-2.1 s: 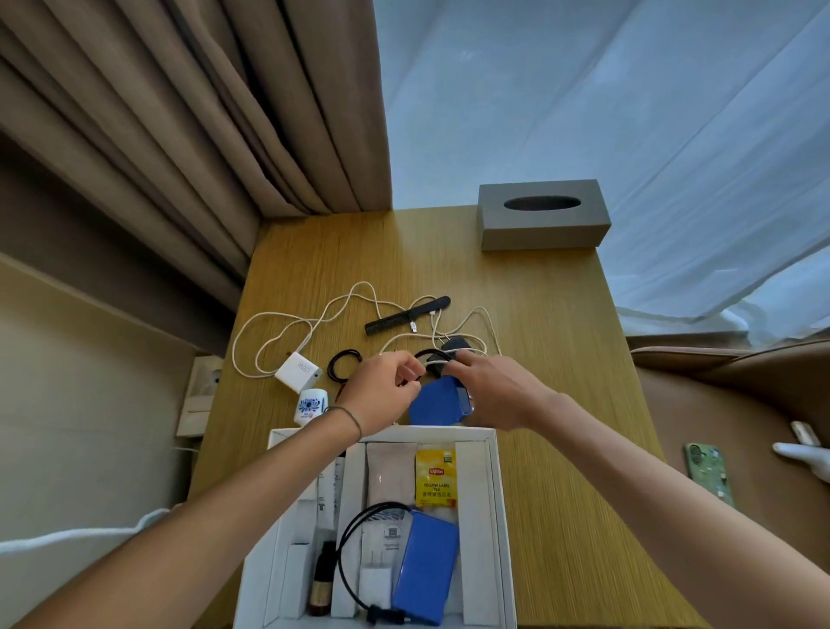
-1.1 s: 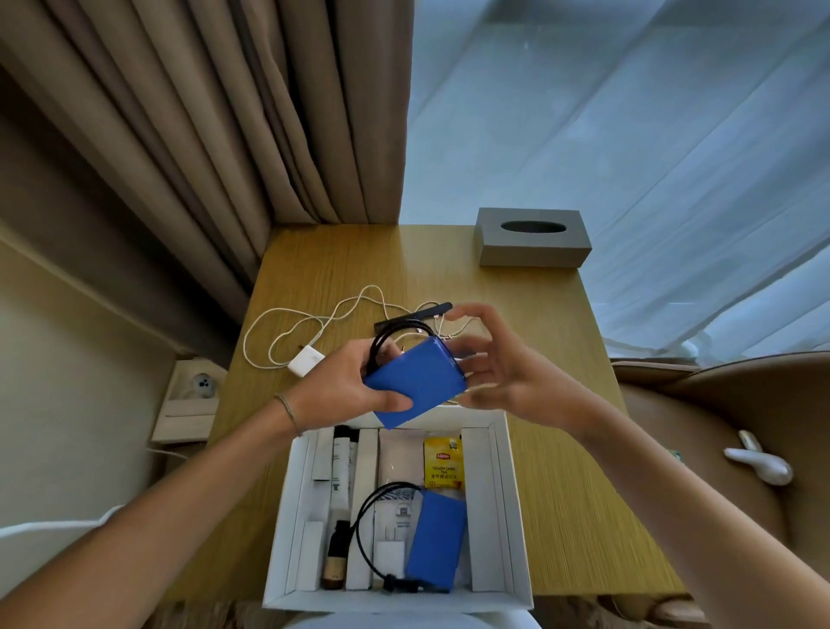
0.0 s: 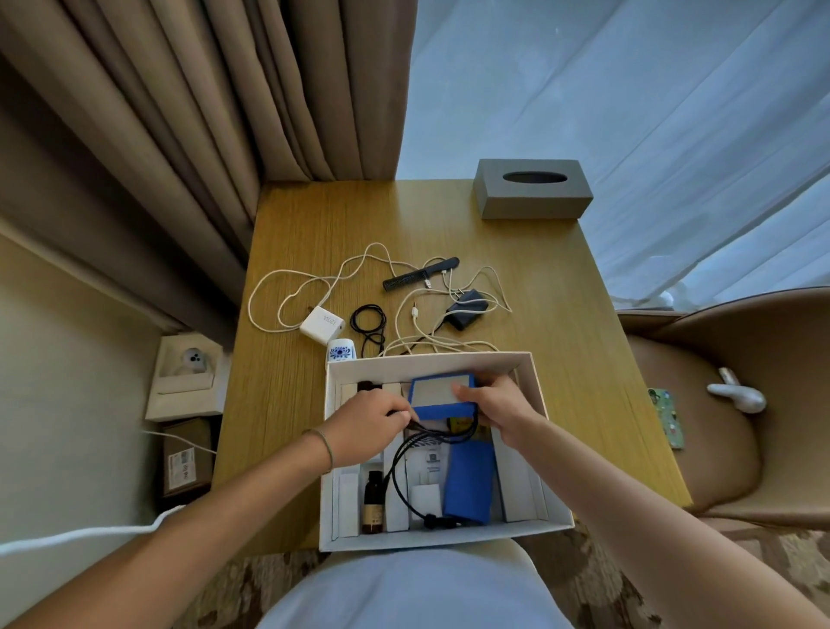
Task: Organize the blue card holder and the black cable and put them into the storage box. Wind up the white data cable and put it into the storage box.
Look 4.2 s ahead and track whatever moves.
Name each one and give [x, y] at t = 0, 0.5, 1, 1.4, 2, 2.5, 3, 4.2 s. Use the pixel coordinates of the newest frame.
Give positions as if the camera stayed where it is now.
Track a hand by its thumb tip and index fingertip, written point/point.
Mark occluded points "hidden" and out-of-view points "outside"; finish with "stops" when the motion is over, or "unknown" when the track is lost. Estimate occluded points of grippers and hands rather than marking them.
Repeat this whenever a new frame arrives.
thick white USB data cable: [438, 344] [438, 344] [438, 344] [438, 344] [438, 344] [461, 354] [477, 324] [363, 260]
left hand: [409, 408]/[419, 426] [418, 400]/[440, 397] [412, 421]/[431, 414] [418, 427]/[428, 423] [439, 322]/[447, 327] [428, 336]/[434, 326] [461, 302]/[452, 306] [318, 193]/[344, 221]
right hand: [452, 391]/[458, 382] [424, 438]/[430, 397] [442, 431]/[430, 406] [433, 422]/[441, 421] [484, 294]/[477, 297] [492, 310]/[484, 313] [516, 285]/[504, 285] [399, 266]/[389, 281]

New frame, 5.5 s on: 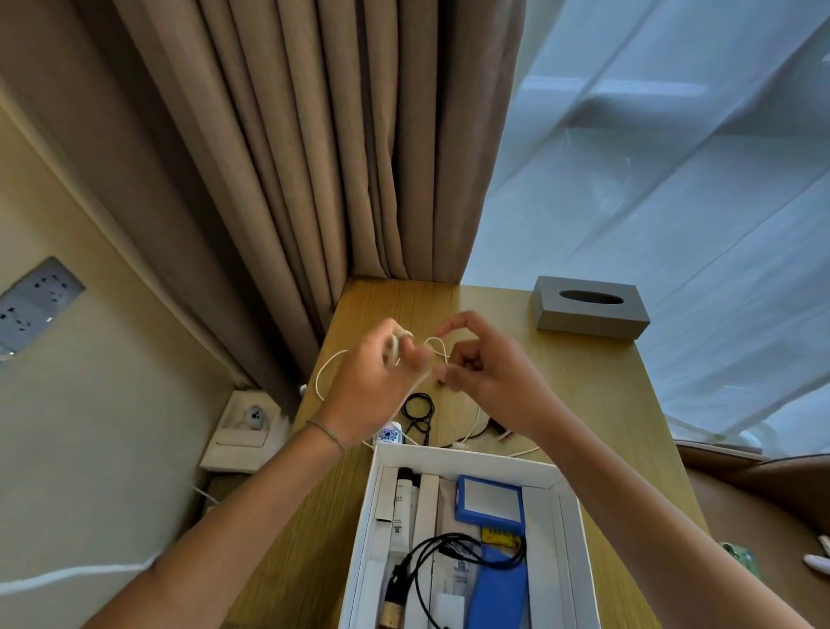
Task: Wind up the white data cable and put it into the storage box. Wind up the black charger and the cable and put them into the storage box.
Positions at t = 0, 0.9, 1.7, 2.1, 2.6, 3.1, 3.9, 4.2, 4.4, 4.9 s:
thick white USB data cable: [418, 353] [384, 386] [460, 502] [472, 537] [471, 540] [476, 556] [492, 524] stops
black charger with cable: [498, 427] [498, 427] [498, 427] [498, 427] [498, 427] [498, 427] [498, 427] [498, 427] [506, 418] [515, 400]
left hand: [431, 345]/[412, 361] [364, 316]/[363, 316] [444, 436]/[495, 463] [472, 508]/[490, 518] [448, 510]/[442, 511] [455, 509]/[451, 514] [493, 418]/[498, 418] [488, 432]/[493, 411] [488, 423]/[485, 424] [513, 380]/[529, 368]
right hand: [434, 371]/[437, 339] [476, 432]/[456, 435] [449, 498]/[467, 473] [468, 509]/[479, 510] [469, 518]/[480, 491] [476, 509]/[470, 485] [549, 403]/[536, 397] [551, 417]/[541, 411] [555, 418]/[544, 411] [535, 414]/[534, 379]

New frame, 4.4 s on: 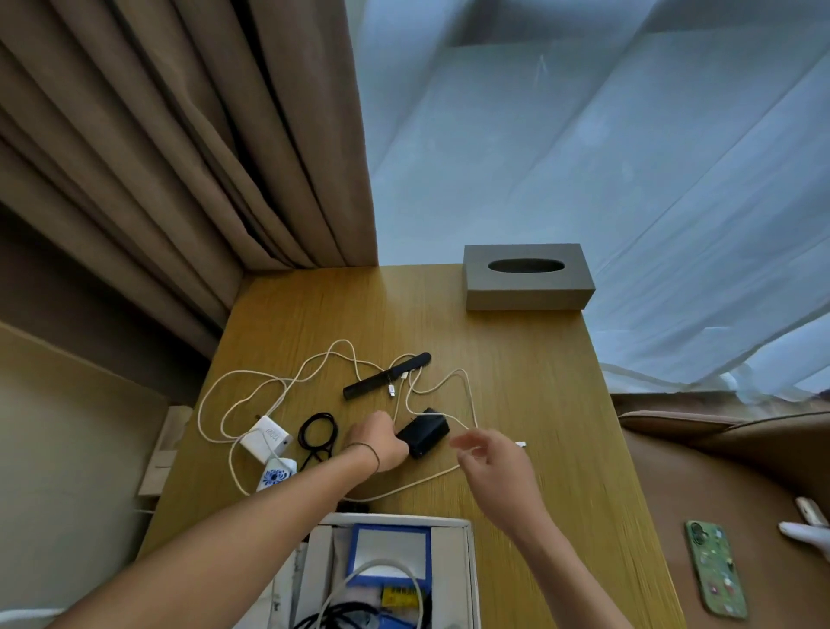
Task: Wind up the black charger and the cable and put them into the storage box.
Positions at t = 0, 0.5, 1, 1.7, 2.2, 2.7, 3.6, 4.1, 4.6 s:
black charger with cable: [423, 432] [383, 447] [347, 440] [161, 415] [143, 409] [85, 490] [108, 510] [185, 570] [138, 520]
left hand: [398, 445]/[395, 445] [378, 420]/[400, 401] [280, 446]/[285, 484] [97, 332]/[150, 298] [83, 331]/[77, 264] [13, 386]/[100, 304] [100, 502]/[159, 435] [234, 556]/[205, 515] [139, 504]/[155, 485]
right hand: [459, 444]/[447, 435] [409, 464]/[403, 418] [335, 437]/[346, 402] [193, 434]/[191, 459] [287, 432]/[296, 451] [158, 458]/[163, 497] [183, 562]/[215, 591] [227, 468]/[235, 509] [200, 587]/outside

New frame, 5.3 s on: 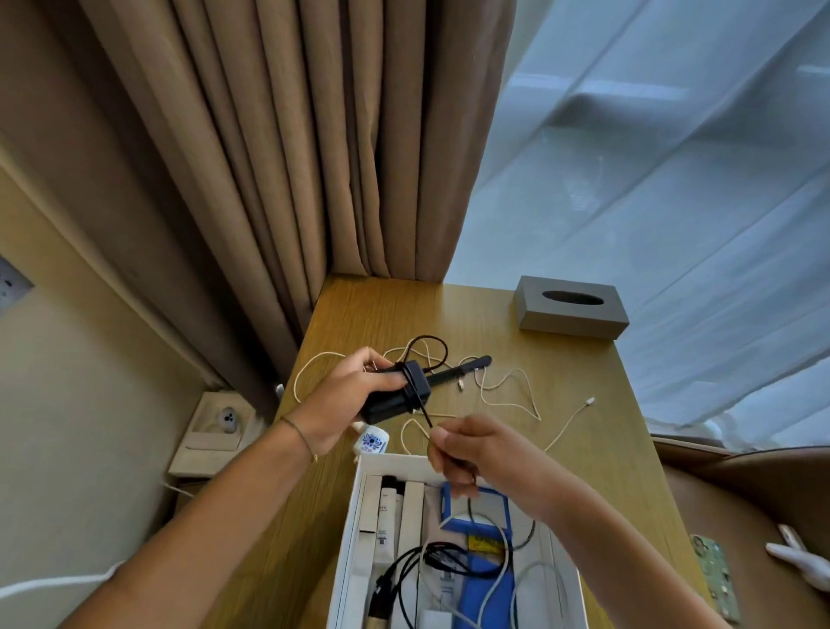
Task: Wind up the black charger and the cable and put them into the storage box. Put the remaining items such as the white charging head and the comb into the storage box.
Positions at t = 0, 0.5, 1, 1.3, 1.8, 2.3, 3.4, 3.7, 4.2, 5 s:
black charger with cable: [396, 392] [404, 452] [396, 470] [405, 430] [422, 433] [452, 491] [442, 567] stops
thin white charging cable: [551, 442] [551, 442] [551, 442] [551, 442] [551, 442] [551, 442] [551, 442] [551, 442] [551, 442] [622, 370]
left hand: [404, 378]/[395, 373] [421, 452]/[411, 427] [416, 466]/[417, 442] [420, 431]/[399, 413] [431, 421]/[419, 416] [417, 460]/[424, 469] [408, 443]/[420, 443] [427, 413]/[438, 416] [479, 463]/[498, 418] [499, 447]/[495, 446]
right hand: [429, 434]/[437, 471] [440, 400]/[448, 430] [440, 453]/[458, 475] [434, 425]/[433, 450] [448, 444]/[437, 439] [475, 495]/[468, 470] [481, 488]/[468, 480] [512, 409]/[500, 407] [532, 424]/[519, 421] [553, 423]/[540, 417]

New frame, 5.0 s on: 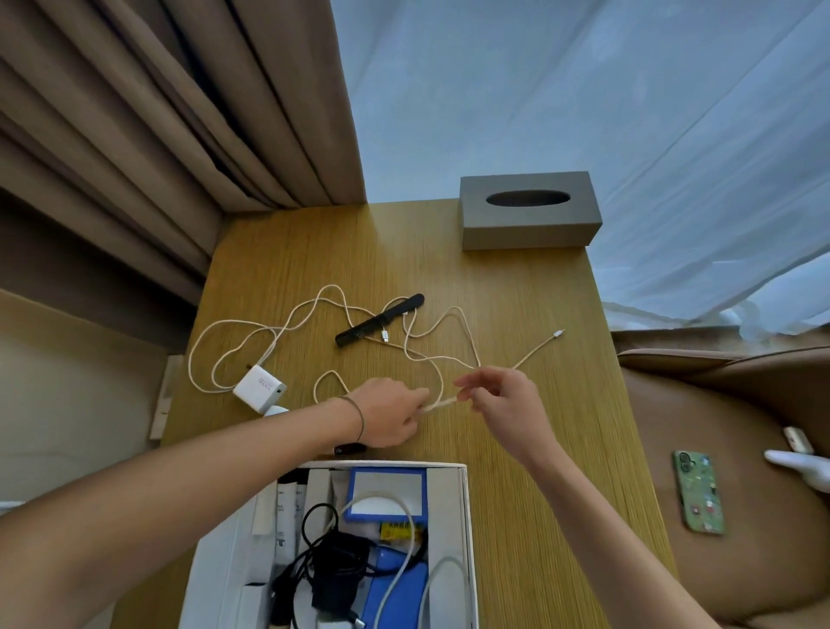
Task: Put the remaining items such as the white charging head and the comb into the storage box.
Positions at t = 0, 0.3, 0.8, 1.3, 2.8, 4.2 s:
thin white charging cable: [434, 403] [399, 354] [170, 353] [16, 509] [325, 628] [317, 610]
small white bottle with blue pattern: hidden hidden hidden hidden [240, 449] [274, 439]
left hand: [418, 416]/[413, 416] [389, 346]/[378, 384] [129, 296]/[186, 355] outside/[41, 379] [247, 619]/[262, 605] [269, 426]/[292, 417]
right hand: [472, 389]/[453, 385] [420, 358]/[413, 321] [251, 350]/[213, 352] [95, 578]/[103, 585] [361, 624]/[381, 624] [310, 409]/[294, 410]

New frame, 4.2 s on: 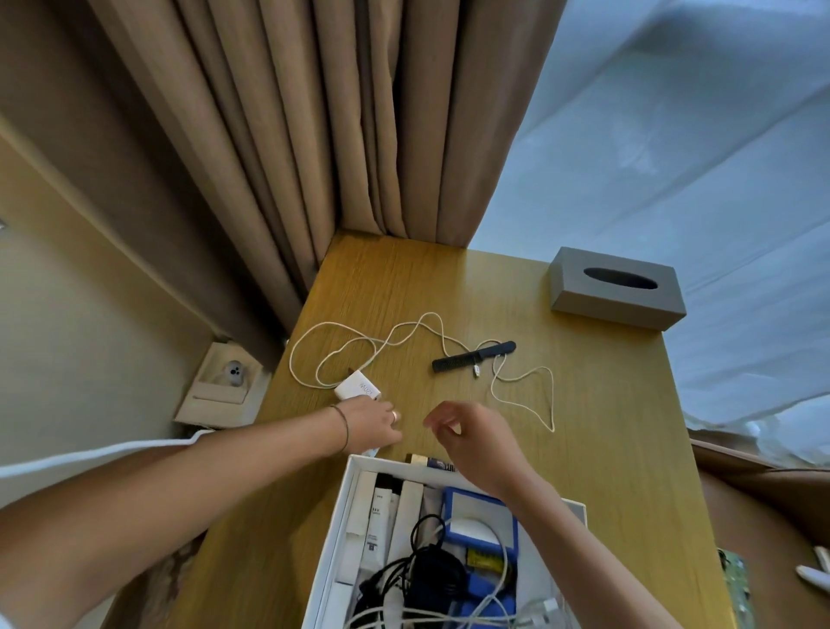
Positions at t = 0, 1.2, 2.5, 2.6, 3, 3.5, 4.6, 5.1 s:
small white bottle with blue pattern: [372, 444] [292, 426] [403, 530] [404, 528] [406, 539] [392, 543] stops
white charging head: [357, 389] [351, 389] [488, 567] [491, 577] [502, 577] stops
small brown bottle with black cap: [431, 462] [431, 462] hidden hidden hidden [432, 461] [485, 384] [528, 379]
left hand: [370, 430]/[390, 427] [286, 392]/[301, 400] [413, 536]/[405, 505] [411, 529]/[404, 509] [411, 532]/[407, 523] [416, 475]/[431, 475] [445, 365]/[457, 367] [470, 364]/[465, 354]
right hand: [440, 422]/[421, 420] [348, 393]/[361, 376] [481, 597]/[491, 555] [478, 566]/[486, 552] [499, 443]/[490, 448] [448, 456]/[435, 434] [491, 381]/[489, 384] [542, 374]/[530, 369]

